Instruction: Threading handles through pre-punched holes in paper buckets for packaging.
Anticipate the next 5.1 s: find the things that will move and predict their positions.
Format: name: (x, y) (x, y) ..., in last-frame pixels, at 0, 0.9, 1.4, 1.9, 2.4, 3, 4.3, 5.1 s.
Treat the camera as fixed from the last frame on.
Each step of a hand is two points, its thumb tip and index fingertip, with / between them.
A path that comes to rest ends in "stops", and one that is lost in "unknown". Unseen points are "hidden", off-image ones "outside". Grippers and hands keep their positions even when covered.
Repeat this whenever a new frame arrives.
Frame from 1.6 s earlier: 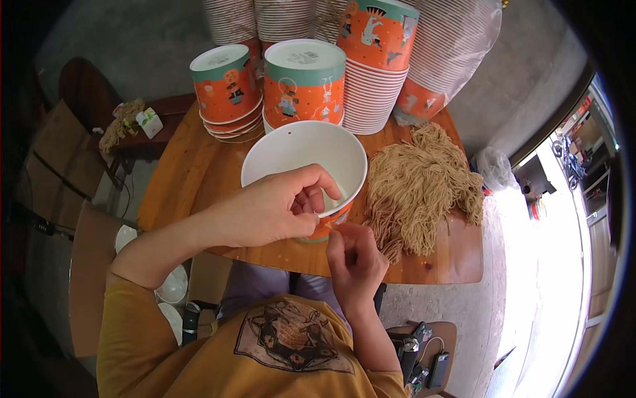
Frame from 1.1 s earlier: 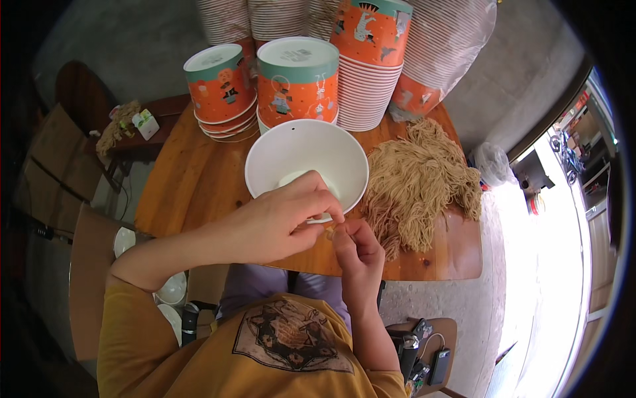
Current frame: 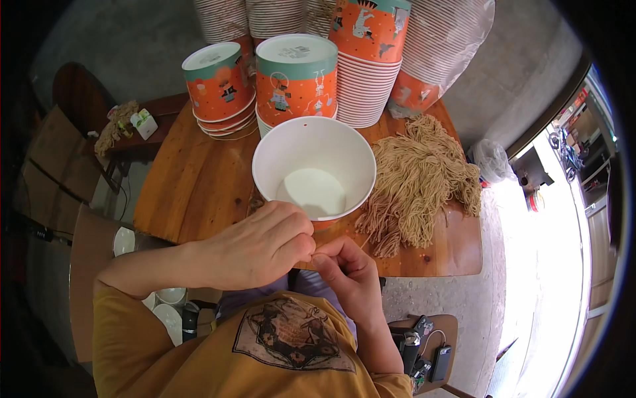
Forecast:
orange paper bucket: (314, 170) (297, 170) (298, 169) (299, 168) (296, 166) (292, 156) stops
twine strand: (313, 256) (323, 231) (323, 226) (323, 221) (322, 215) (322, 211) (348, 206) (353, 201)
left hand: (296, 259)/(300, 249) (314, 229)/(325, 209) (315, 229)/(328, 208) (312, 224)/(334, 206) (322, 212)/(325, 206) (311, 193)/(306, 193) (343, 205)/(343, 213) (342, 196)/(343, 208)
right hand: (316, 257)/(316, 259) (329, 224)/(344, 229) (328, 223)/(340, 224) (326, 224)/(338, 225) (328, 224)/(338, 223) (344, 224)/(356, 214) (352, 223)/(347, 232) (332, 219)/(345, 224)

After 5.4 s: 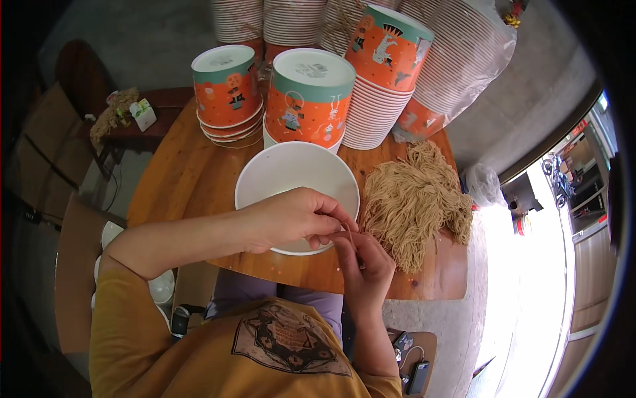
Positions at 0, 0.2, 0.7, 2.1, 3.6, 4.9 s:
twine strand: (350, 234) (354, 228) (338, 232) (343, 238) (348, 243) (345, 250)
left hand: (343, 227)/(352, 233) (337, 230)/(350, 225) (329, 234)/(346, 218) (335, 240)/(334, 228) (345, 243)/(345, 228) (337, 246)/(336, 239)
right hand: (337, 239)/(340, 238) (369, 235)/(356, 235) (342, 238)/(350, 236) (347, 240)/(355, 241) (348, 249)/(357, 245) (347, 254)/(355, 250)

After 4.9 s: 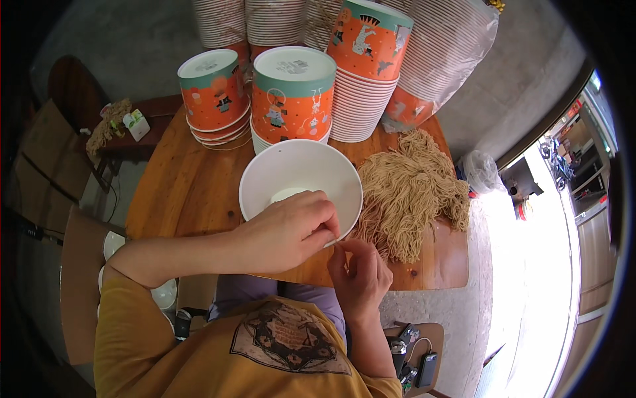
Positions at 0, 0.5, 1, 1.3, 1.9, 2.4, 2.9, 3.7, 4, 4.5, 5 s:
orange paper bucket: (301, 184) (301, 184) (297, 182) (300, 188) (297, 188) (291, 190) (291, 191) (280, 191) (264, 187) (283, 188) (291, 190)
twine strand: (336, 242) (332, 244) (330, 250) (334, 228) (308, 203) (306, 204) (300, 199) (305, 188) (290, 173) (302, 179) (316, 178)
left hand: (328, 238)/(326, 231) (326, 236)/(323, 227) (311, 241)/(311, 220) (286, 250)/(291, 239) (281, 225)/(277, 220) (273, 251)/(290, 239) (261, 248)/(267, 236) (242, 168)/(256, 147) (315, 242)/(325, 183) (307, 229)/(327, 197) (318, 228)/(341, 197)
right hand: (339, 246)/(346, 241) (331, 249)/(339, 247) (344, 265)/(348, 261) (344, 221)/(350, 217) (321, 184)/(331, 189) (317, 184)/(327, 188) (313, 178)/(320, 181) (363, 175)/(351, 166) (369, 167)/(354, 148) (368, 207)/(370, 189) (342, 238)/(346, 234)

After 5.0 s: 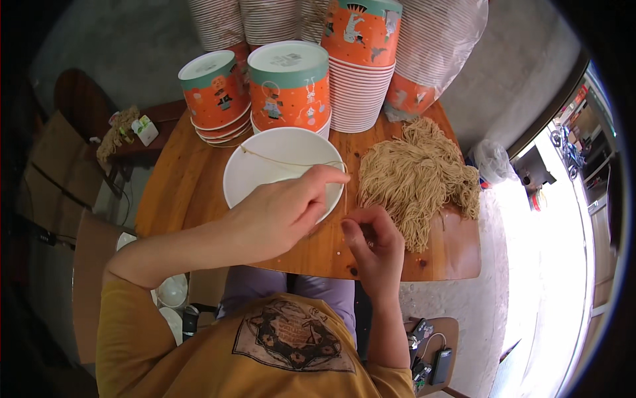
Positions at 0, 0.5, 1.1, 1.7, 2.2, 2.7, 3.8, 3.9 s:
orange paper bucket: (284, 175) (281, 175) (289, 175) (289, 174) (289, 172) (295, 165) stops
twine strand: (313, 165) (322, 165) (326, 167) (328, 168) (326, 168) (336, 168) (289, 153) (290, 153)
left hand: (316, 214)/(338, 182) (300, 234)/(314, 205) (306, 231)/(309, 214) (308, 227)/(316, 202) (310, 209)/(313, 202) (313, 193)/(311, 188) (344, 204)/(345, 207) (345, 206)/(345, 211)
right hand: (343, 226)/(347, 221) (329, 224)/(328, 220) (333, 229)/(337, 231) (324, 225)/(335, 223) (322, 222)/(333, 221) (343, 214)/(350, 206) (345, 191)/(345, 182) (344, 191)/(344, 182)

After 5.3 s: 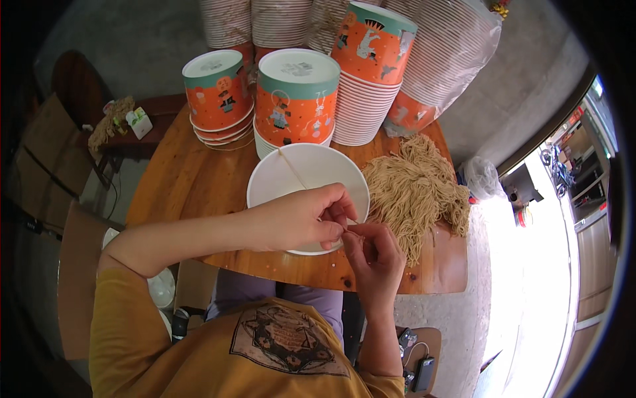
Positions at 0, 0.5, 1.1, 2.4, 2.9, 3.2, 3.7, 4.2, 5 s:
orange paper bucket: (307, 184) (307, 184) (307, 184) (307, 184) (307, 184) (307, 184) (307, 184) (308, 202) (301, 199)
twine strand: (300, 177) (301, 180) (301, 181) (307, 181) (309, 181) (309, 182) (308, 182) (340, 205) (316, 210)
left hand: (340, 236)/(350, 222) (337, 235)/(339, 228) (346, 239)/(352, 221) (333, 238)/(335, 234) (338, 239)/(338, 234) (343, 241)/(337, 233) (337, 240)/(338, 231) (297, 269)/(310, 257) (286, 235)/(285, 228)
right hand: (348, 237)/(357, 234) (349, 241)/(358, 242) (355, 243)/(363, 243) (353, 247)/(359, 248) (350, 251)/(359, 245) (342, 252)/(354, 238) (348, 257)/(356, 253) (371, 256)/(374, 250) (325, 207)/(334, 213)

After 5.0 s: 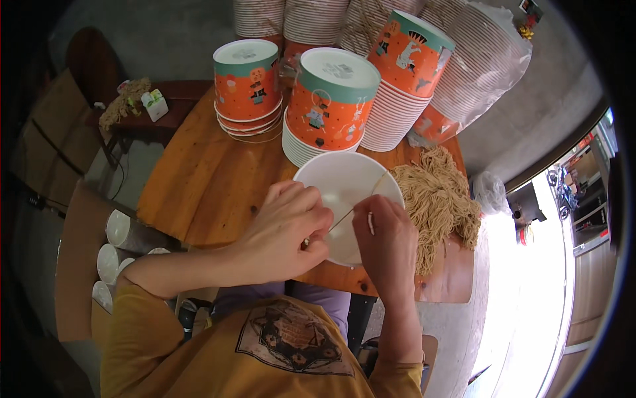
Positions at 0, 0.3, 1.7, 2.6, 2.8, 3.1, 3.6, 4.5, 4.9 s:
orange paper bucket: (345, 204) (341, 204) (245, 61) (247, 71) stops
orange paper bucket: (332, 99) (332, 99) (332, 99) (333, 94) (336, 82) (355, 52) (484, 133) (430, 164) (430, 164)
orange paper bucket: hidden hidden hidden hidden (332, 149) (330, 124) (386, 90) (362, 196) (367, 202)
left hand: (317, 236)/(318, 230) (308, 255)/(316, 245) (183, 185)/(186, 178) (311, 158)/(305, 149) (309, 151)/(302, 148) (306, 121)/(296, 116) (316, 66)/(327, 62) (371, 263)/(378, 242) (333, 305)/(348, 270)
right hand: (357, 212)/(364, 218) (360, 205)/(366, 211) (276, 90)/(270, 98) (354, 84)/(359, 80) (362, 68)/(364, 65) (400, 58)/(403, 54) (494, 195)/(492, 188) (403, 247)/(397, 236) (349, 292)/(357, 283)

